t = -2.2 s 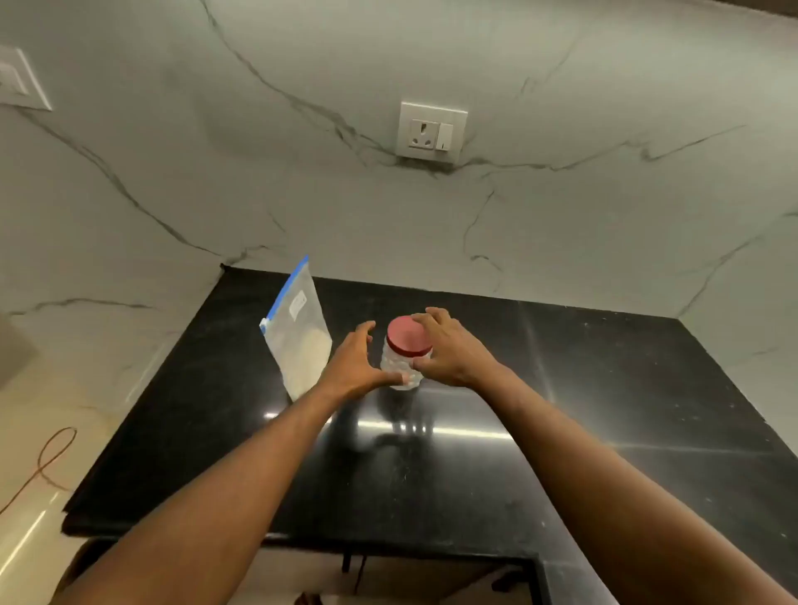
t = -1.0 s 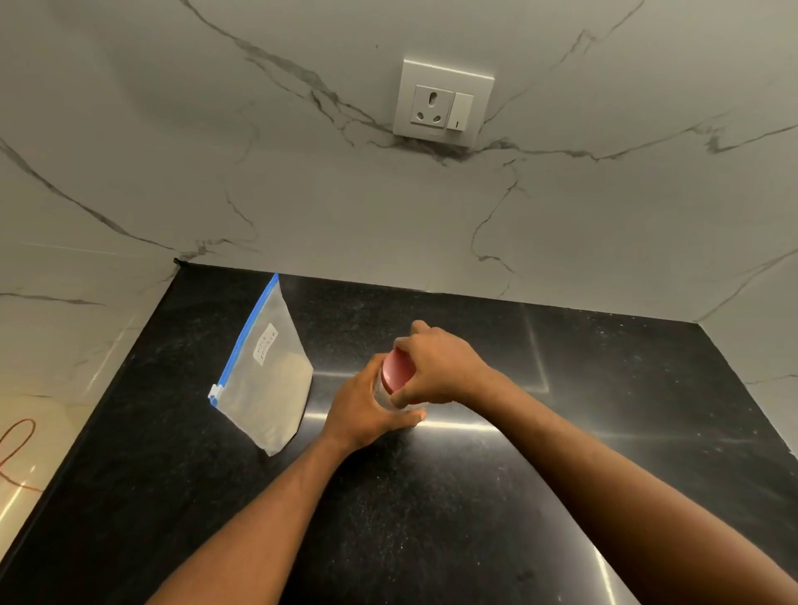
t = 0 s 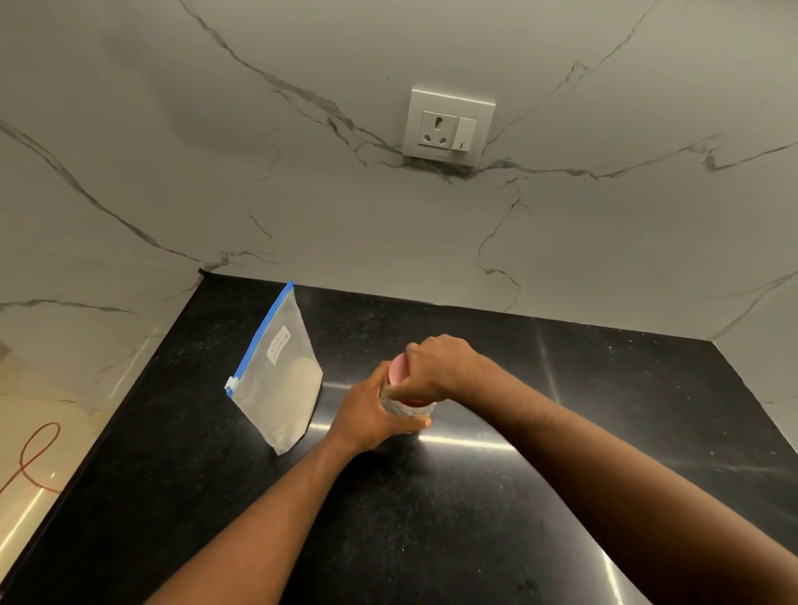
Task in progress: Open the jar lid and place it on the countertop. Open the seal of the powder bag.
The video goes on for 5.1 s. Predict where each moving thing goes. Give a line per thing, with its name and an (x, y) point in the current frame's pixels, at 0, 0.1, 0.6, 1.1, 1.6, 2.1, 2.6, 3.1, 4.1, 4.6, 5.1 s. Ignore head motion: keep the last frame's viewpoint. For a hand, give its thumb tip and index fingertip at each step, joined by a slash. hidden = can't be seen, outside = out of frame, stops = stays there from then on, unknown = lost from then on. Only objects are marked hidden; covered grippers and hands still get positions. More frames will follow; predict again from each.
red jar lid: (401, 373) (404, 384) (406, 387) (475, 387) (468, 409) stops
clear powder bag with blue zipper: (278, 373) (278, 373) (278, 373) (278, 373) (278, 373) (279, 382) (289, 381) (289, 382) (293, 369) (295, 376) (294, 376)
left hand: (432, 423)/(409, 362) (431, 425)/(408, 366) (433, 426)/(409, 368) (438, 428)/(407, 368) (413, 428)/(370, 373) (242, 422)/(217, 409) (243, 398)/(237, 382) (241, 392)/(241, 382) (230, 376)/(222, 364) (266, 334)/(273, 334) (267, 340)/(273, 341)
right hand: (389, 392)/(407, 365) (415, 405)/(381, 369) (417, 402)/(376, 371) (458, 402)/(485, 401) (447, 396)/(454, 396) (248, 401)/(210, 381) (246, 378)/(236, 372) (249, 373)/(240, 371) (294, 290)/(297, 267) (277, 323)/(281, 328) (282, 329)/(279, 338)

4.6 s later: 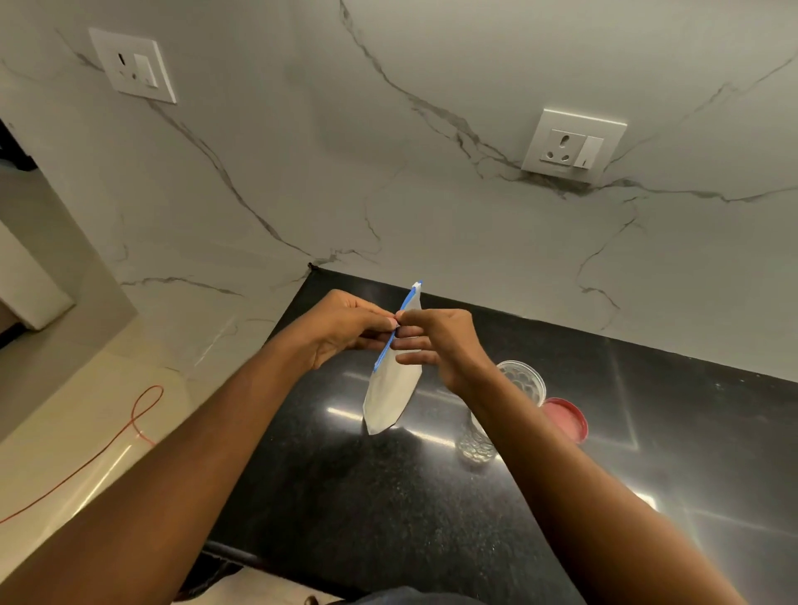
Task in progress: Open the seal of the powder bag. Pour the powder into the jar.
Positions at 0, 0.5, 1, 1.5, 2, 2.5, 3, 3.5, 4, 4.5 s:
clear powder bag with blue zipper: (394, 368) (393, 367) (388, 364) (386, 373) (399, 328) (497, 281) (577, 313) (597, 349) (599, 363) (598, 364)
left hand: (392, 323)/(397, 323) (393, 328)/(397, 330) (348, 309)/(358, 309) (439, 304)/(403, 318) (419, 281)/(415, 291) (556, 211)/(542, 226) (633, 247)/(627, 257) (567, 300)/(575, 310) (561, 325)/(563, 329) (573, 339)/(526, 306)
right hand: (401, 314)/(400, 319) (403, 320)/(397, 329) (429, 324)/(423, 339) (413, 327)/(402, 337) (456, 343)/(448, 340) (547, 335)/(531, 344) (662, 373)/(669, 365) (745, 350)/(745, 344) (733, 350)/(753, 338) (721, 345)/(734, 336)

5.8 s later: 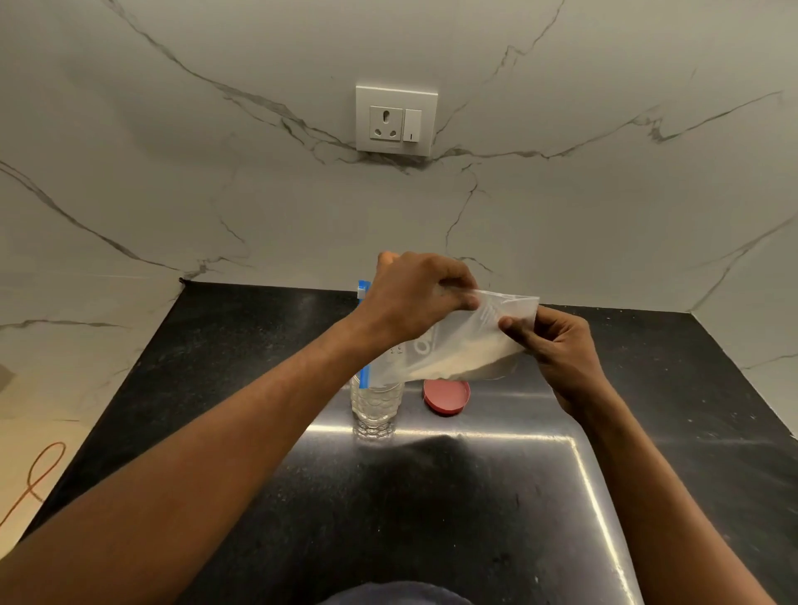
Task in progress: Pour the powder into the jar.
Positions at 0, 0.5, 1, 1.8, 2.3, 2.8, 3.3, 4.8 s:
clear powder bag with blue zipper: (445, 337) (449, 319) (443, 318) (439, 317) (431, 316) stops
left hand: (477, 295)/(473, 285) (377, 322)/(363, 306) (374, 324)/(364, 310) (369, 325)/(366, 314) (365, 330)/(364, 310) (361, 337)/(361, 311) (361, 342)/(362, 316) (365, 344)/(367, 324)
right hand: (511, 324)/(505, 312) (514, 316)/(509, 305) (505, 296)/(502, 287) (501, 292)/(495, 285) (489, 288)/(482, 287) (485, 284)/(481, 284) (480, 284)/(476, 284) (480, 278)/(476, 290)

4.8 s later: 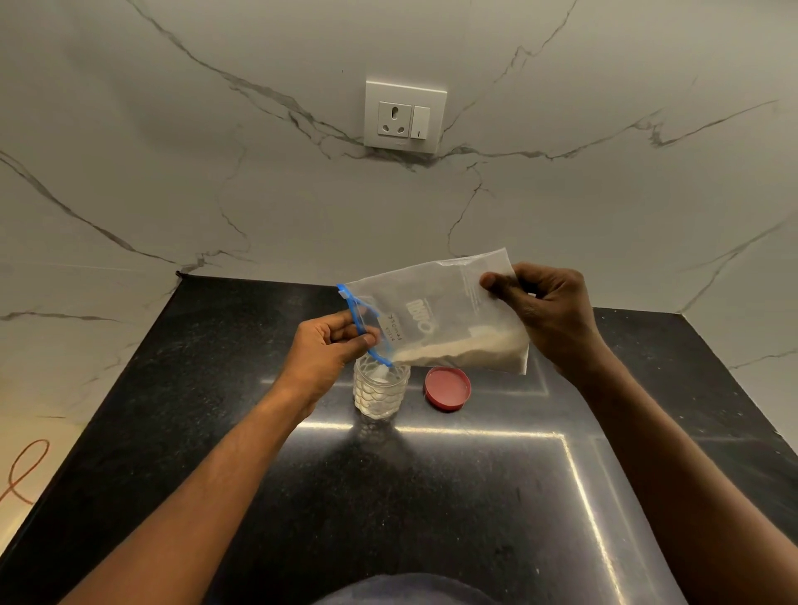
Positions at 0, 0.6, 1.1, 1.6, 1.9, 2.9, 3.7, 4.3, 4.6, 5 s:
right hand: (492, 274)/(487, 286) (493, 272)/(490, 289) (488, 269)/(487, 282) (496, 261)/(493, 278) (491, 261)/(491, 280) (484, 260)/(483, 270) (481, 257)/(481, 274) (487, 253)/(487, 273) (485, 257)/(486, 278) (481, 258)/(483, 280)

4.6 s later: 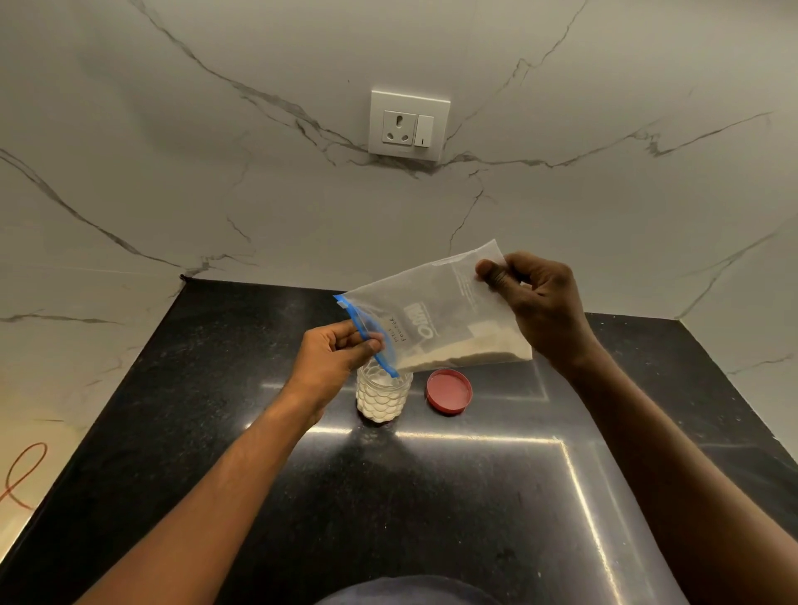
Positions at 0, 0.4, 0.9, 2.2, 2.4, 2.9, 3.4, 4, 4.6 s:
right hand: (488, 262)/(489, 282) (484, 263)/(486, 284) (490, 258)/(485, 280) (480, 256)/(482, 278) (481, 253)/(481, 274) (480, 257)/(478, 276) (474, 255)/(474, 276) (475, 250)/(476, 272) (477, 248)/(479, 268)

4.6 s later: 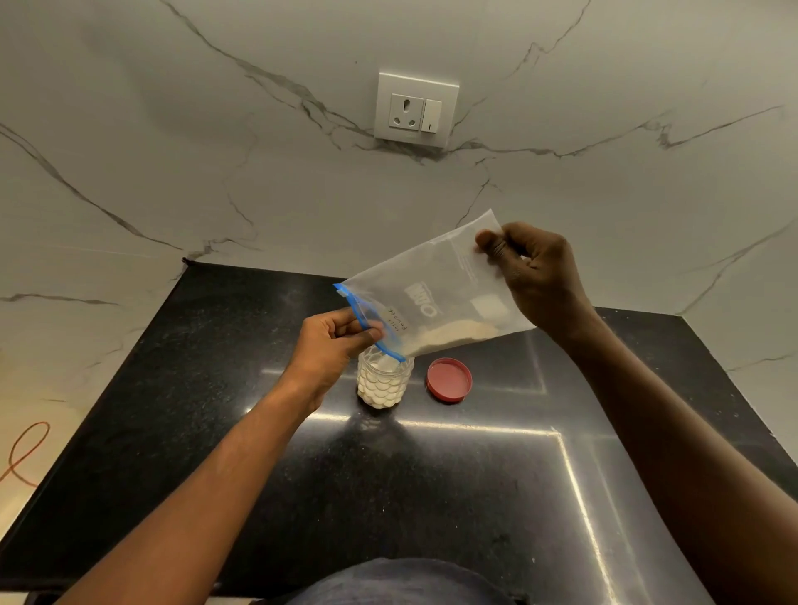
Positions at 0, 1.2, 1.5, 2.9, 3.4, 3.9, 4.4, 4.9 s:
clear powder bag with blue zipper: (438, 291) (436, 291) (431, 298) (434, 303) (425, 310) (414, 299) (415, 298) (408, 304)
left hand: (378, 334)/(380, 318) (375, 333)/(376, 317) (376, 334)/(377, 319) (373, 341)/(375, 328) (368, 342)/(368, 328) (363, 341)/(364, 331) stops
right hand: (483, 235)/(484, 256) (479, 239)/(481, 260) (477, 243)/(479, 263) (455, 258)/(478, 265) (474, 317)/(478, 305) (462, 288)/(470, 295) (463, 283)/(470, 286) (456, 288)/(462, 290)

